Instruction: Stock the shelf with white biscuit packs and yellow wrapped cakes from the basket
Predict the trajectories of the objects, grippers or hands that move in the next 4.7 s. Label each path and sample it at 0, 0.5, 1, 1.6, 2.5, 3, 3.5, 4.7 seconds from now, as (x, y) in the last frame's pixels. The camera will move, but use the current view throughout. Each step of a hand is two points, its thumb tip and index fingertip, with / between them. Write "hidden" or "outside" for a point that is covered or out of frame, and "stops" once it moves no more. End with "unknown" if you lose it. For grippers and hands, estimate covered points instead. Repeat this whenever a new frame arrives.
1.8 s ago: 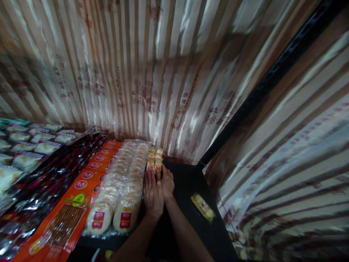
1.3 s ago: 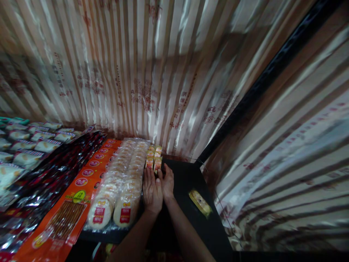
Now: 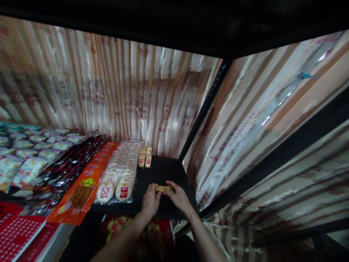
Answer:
yellow wrapped cake: (162, 188) (154, 180) (144, 168) (141, 163) stops
left hand: (158, 193)/(160, 187) (148, 186)/(150, 185) (145, 180)/(145, 174) (145, 175)/(144, 170) (147, 175)/(146, 170) stops
right hand: (167, 189)/(165, 182) (153, 183)/(154, 181) (146, 171)/(146, 167) (145, 169)/(144, 166) (148, 171)/(146, 164) (146, 170)/(146, 164) (147, 171)/(147, 163) (153, 166)/(150, 160)

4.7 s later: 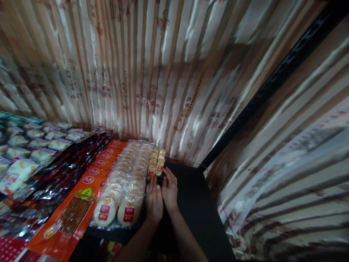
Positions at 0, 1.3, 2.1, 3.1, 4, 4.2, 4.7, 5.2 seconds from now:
left hand: (157, 187)/(157, 178) (158, 187)/(155, 177) (158, 187)/(155, 177) (158, 187)/(157, 177) (161, 194)/(164, 183) (163, 221)/(172, 214) outside/(120, 261) outside
right hand: (166, 178)/(163, 169) (157, 151)/(156, 153) (158, 148)/(156, 148) (161, 159)/(164, 154) (179, 209)/(180, 197) (184, 255)/(182, 235) outside outside/(125, 261)

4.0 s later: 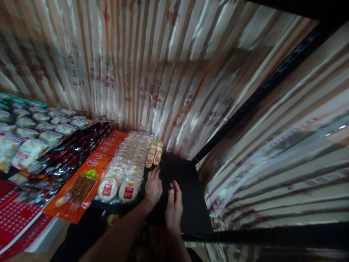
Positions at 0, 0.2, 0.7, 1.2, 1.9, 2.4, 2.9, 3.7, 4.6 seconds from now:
yellow wrapped cake: hidden hidden hidden hidden (138, 245) (157, 220) (153, 179) (150, 162) (148, 166)
left hand: (157, 178)/(161, 170) (158, 198)/(166, 194) (112, 243)/(120, 228) (115, 240)/(118, 231) outside/(132, 244) (146, 240)/(152, 221) (153, 197)/(153, 185) (153, 179)/(152, 172) (155, 184)/(153, 177)
right hand: (173, 190)/(174, 181) (173, 223)/(173, 210) (135, 250)/(131, 237) (124, 245)/(124, 229) (134, 260)/(139, 247) (156, 230)/(160, 211) (153, 183)/(157, 173) (151, 170)/(153, 162) (154, 180)/(155, 171)

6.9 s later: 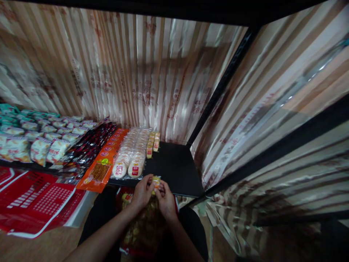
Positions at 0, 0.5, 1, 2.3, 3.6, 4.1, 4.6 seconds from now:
yellow wrapped cake: (156, 183) (162, 164) (159, 151) (157, 149) stops
yellow wrapped cake: hidden hidden hidden hidden hidden (137, 198) (151, 187)
left hand: (154, 183)/(153, 177) (157, 171)/(158, 164) (160, 160)/(160, 155) (158, 175)/(161, 170) (130, 196)/(134, 192) (138, 201)/(136, 196) (153, 190)/(150, 186)
right hand: (156, 189)/(157, 182) (164, 164)/(164, 161) (161, 152)/(161, 150) (162, 168)/(160, 163) (134, 201)/(132, 196) (145, 206)/(141, 202) (153, 199)/(153, 193)

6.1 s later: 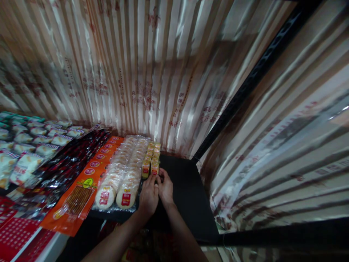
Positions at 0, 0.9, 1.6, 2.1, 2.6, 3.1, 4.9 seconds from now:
yellow wrapped cake: hidden hidden hidden (132, 240) (137, 255) (150, 242) (164, 150)
left hand: (155, 186)/(156, 176) (152, 192)/(155, 184) (127, 249)/(133, 235) (128, 243)/(129, 233) (136, 257)/(132, 257) (150, 255)/(150, 235) (169, 157)/(168, 153)
right hand: (159, 176)/(158, 170) (162, 184)/(162, 177) (150, 253)/(145, 243) (143, 253)/(139, 238) (146, 256)/(143, 250) (157, 254)/(157, 235) (166, 156)/(164, 154)

